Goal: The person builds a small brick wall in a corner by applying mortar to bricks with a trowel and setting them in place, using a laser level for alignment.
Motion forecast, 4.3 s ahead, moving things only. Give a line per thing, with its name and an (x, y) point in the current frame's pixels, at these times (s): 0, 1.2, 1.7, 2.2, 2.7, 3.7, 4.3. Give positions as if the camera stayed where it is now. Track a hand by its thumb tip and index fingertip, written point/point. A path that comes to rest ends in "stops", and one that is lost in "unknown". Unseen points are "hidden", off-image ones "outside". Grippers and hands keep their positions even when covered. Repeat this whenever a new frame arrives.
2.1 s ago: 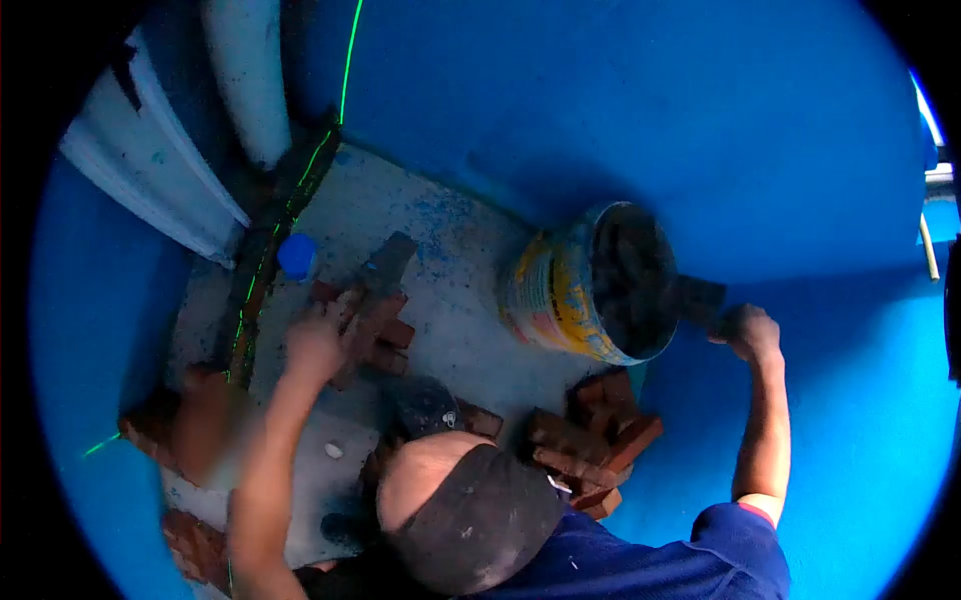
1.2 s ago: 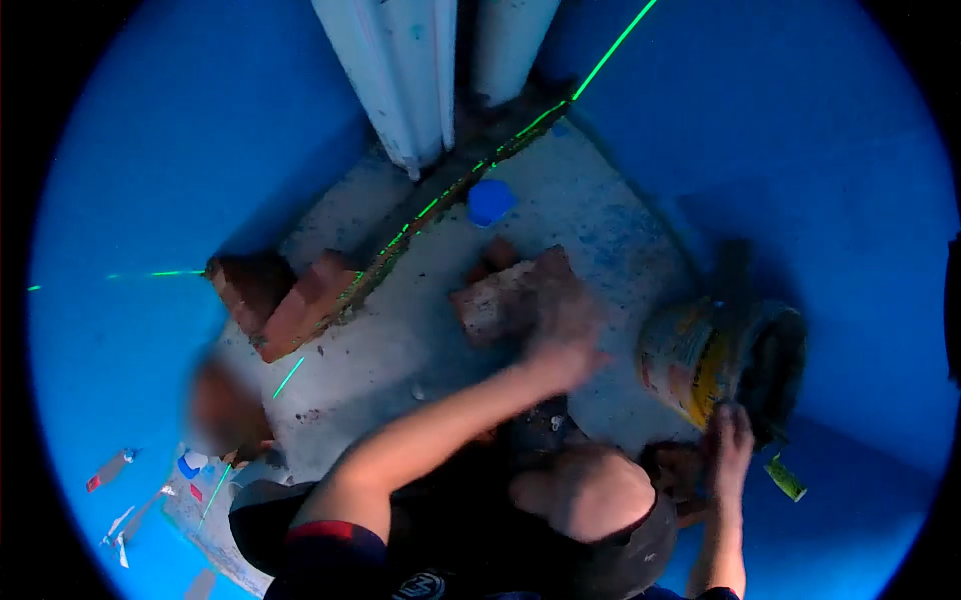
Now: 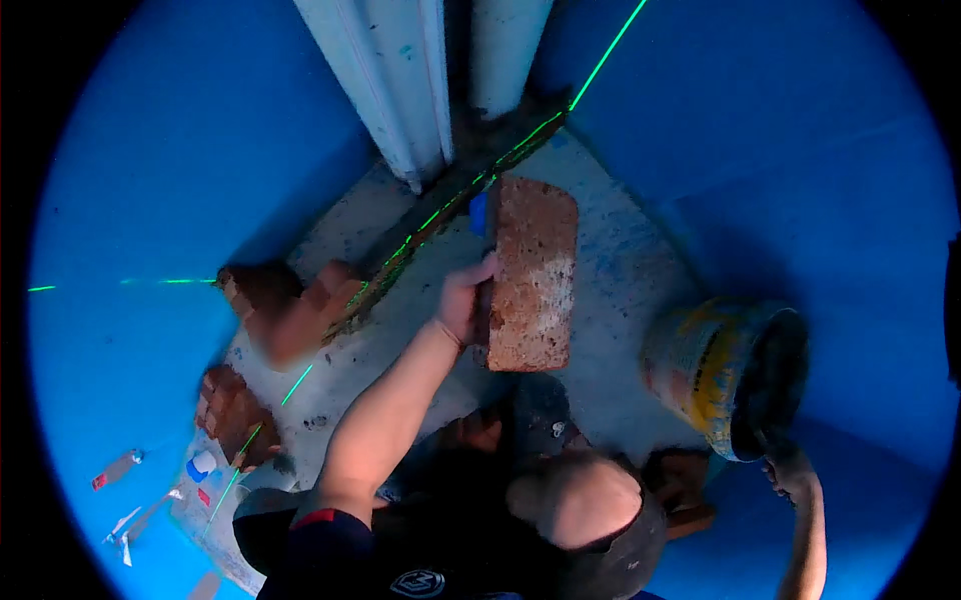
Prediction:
long steel brick trowel: (763, 420) (729, 401) (722, 364) (636, 329) (683, 317) (765, 348) (717, 468)
red brick with white smear: (530, 274) (538, 271) (554, 284) (552, 289) (549, 280) (520, 294) (561, 286)
left hand: (481, 246)/(525, 253) (487, 230)/(528, 225) (513, 226)/(558, 248) (507, 239)/(553, 265) (504, 229)/(551, 249) (471, 234)/(521, 252) (546, 234)/(570, 241)
right hand: (768, 446)/(767, 451) (718, 435)/(702, 442) (703, 428)/(681, 438) (675, 396)/(674, 393) (670, 396)/(675, 387) (731, 447)/(717, 437) (663, 538)/(663, 532)

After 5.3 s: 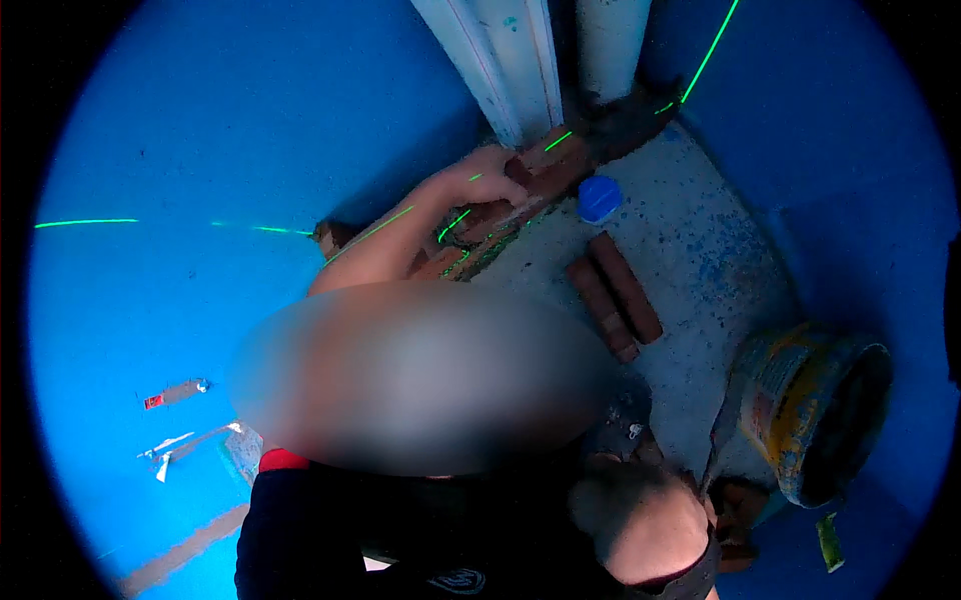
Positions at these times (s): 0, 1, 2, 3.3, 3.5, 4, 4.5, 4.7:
long steel brick trowel: (721, 435) (706, 412) (629, 264) (628, 230) (599, 237) (571, 251) (557, 247) (561, 243)
red brick with white smear: (526, 180) (504, 184) (511, 186) (490, 193) (490, 193) (507, 189) stops
left hand: (520, 204)/(523, 181) (506, 202)/(508, 180) (496, 218)/(499, 187) (448, 271)/(446, 264) (455, 196)/(450, 184) (489, 223)/(483, 212) stops
right hand: (674, 485)/(676, 481) (687, 478)/(689, 483) (662, 358)/(665, 344) (654, 329)/(662, 285) (629, 330)/(633, 289) (610, 342)/(608, 293) stops

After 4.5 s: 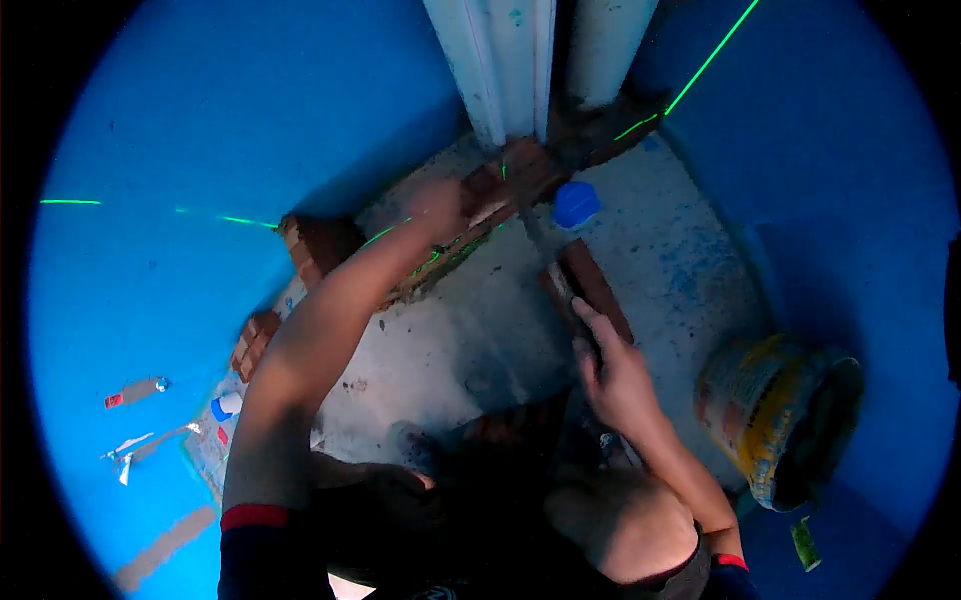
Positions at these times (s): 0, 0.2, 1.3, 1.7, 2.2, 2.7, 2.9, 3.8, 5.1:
long steel brick trowel: (544, 255) (548, 252) (548, 253) (548, 255) (591, 268) (557, 270) (544, 270) (478, 318) (505, 327)
left hand: (463, 220)/(458, 209) (467, 224)/(460, 207) (465, 227)/(463, 213) (462, 225)/(461, 208) (477, 217)/(465, 200) (474, 217)/(477, 180) (467, 215)/(467, 182) (471, 215)/(473, 184) (409, 163)/(405, 161)
right hand: (589, 353)/(586, 304) (591, 352)/(588, 303) (586, 339)/(584, 295) (586, 343)/(584, 300) (597, 353)/(597, 339) (557, 319)/(568, 308) (548, 326)/(561, 311) (496, 372)/(499, 371) (543, 390)/(551, 404)

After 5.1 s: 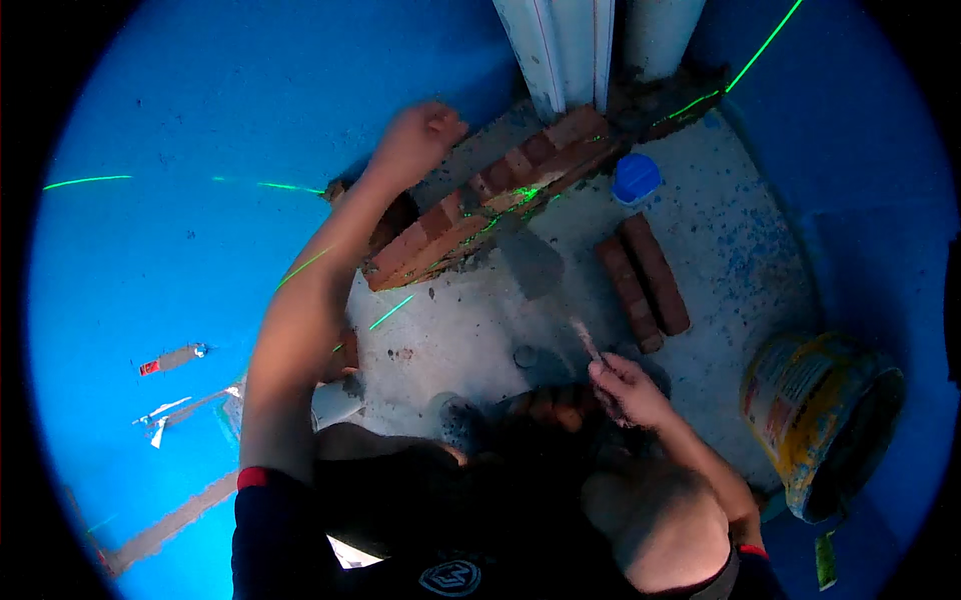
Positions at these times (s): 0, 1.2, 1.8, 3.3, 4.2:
long steel brick trowel: (559, 300) (609, 237) (766, 312) (831, 473) (775, 306)
red brick: (628, 294) (628, 294) (632, 297) (700, 305) (632, 298)
left hand: (462, 127)/(457, 125) (501, 382)/(506, 364) (604, 315)/(616, 308) (631, 320)/(660, 259) (609, 298)/(657, 239)
right hand: (594, 368)/(601, 384) (656, 287)/(653, 308) (757, 414)/(734, 425) (804, 532)/(781, 538) (760, 454)/(772, 436)

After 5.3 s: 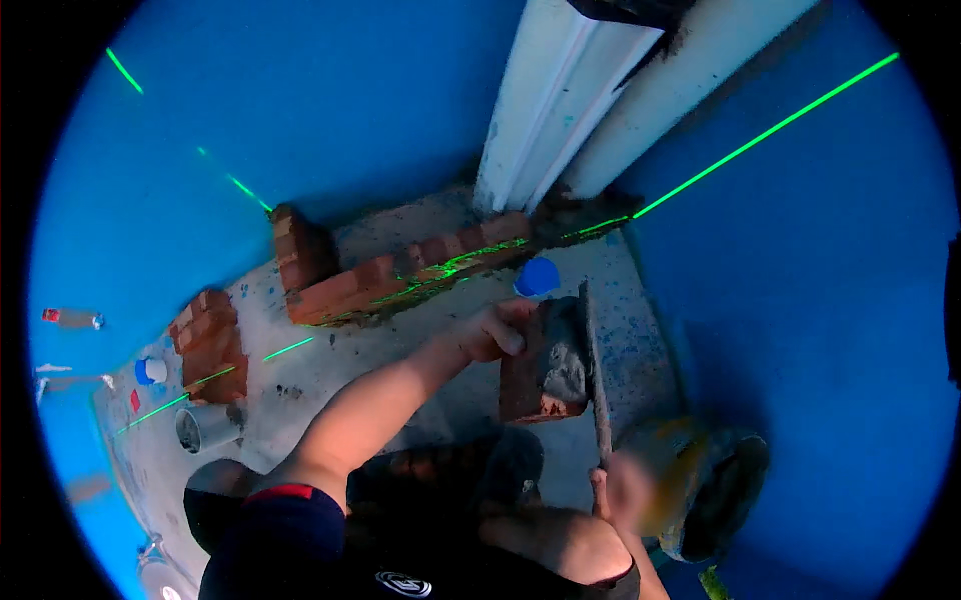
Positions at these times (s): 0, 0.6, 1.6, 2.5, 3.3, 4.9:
long steel brick trowel: (595, 382) (695, 389) (668, 545) (565, 294) (590, 337) (612, 385)
red brick: (541, 360) (582, 314) (548, 329) (580, 429) (509, 407) (583, 208)
left hand: (510, 349)/(550, 320) (556, 328)/(569, 274) (514, 298)/(539, 280) (562, 399)/(618, 365) (545, 408)/(521, 389) (569, 218)/(577, 180)
right hand: (596, 472)/(610, 466) (652, 486)/(661, 462) (608, 596)/(631, 594) (604, 406)/(569, 402) (565, 418)/(556, 400) (574, 449)/(565, 440)

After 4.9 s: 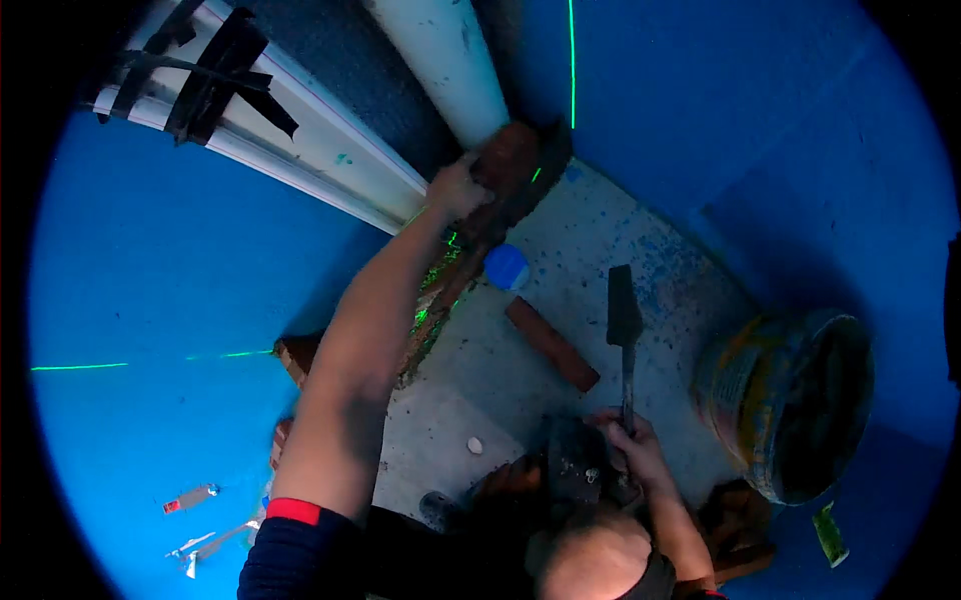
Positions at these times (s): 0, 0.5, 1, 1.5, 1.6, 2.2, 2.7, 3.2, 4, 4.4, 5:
long steel brick trowel: (626, 337) (616, 242) (572, 193) (554, 193) (556, 204) (545, 206) (549, 199) (601, 224) (553, 254) (545, 262) (524, 280)
left hand: (489, 197)/(477, 155) (485, 203)/(476, 160) (493, 203)/(487, 167) (482, 211)/(478, 168) (495, 208)/(490, 166) (489, 204)/(484, 170) (492, 206)/(486, 172) (491, 206)/(483, 165) (486, 204)/(479, 165) (490, 203)/(481, 166) (483, 204)/(472, 174)
right hand: (609, 426)/(602, 418) (619, 334)/(621, 304) (607, 270)/(605, 230) (596, 268)/(594, 240) (599, 269)/(595, 241) (588, 282)/(584, 255) (593, 267)/(590, 242) (610, 286)/(613, 294) (574, 293)/(580, 302) (566, 299)/(575, 320) (546, 320)/(544, 341)

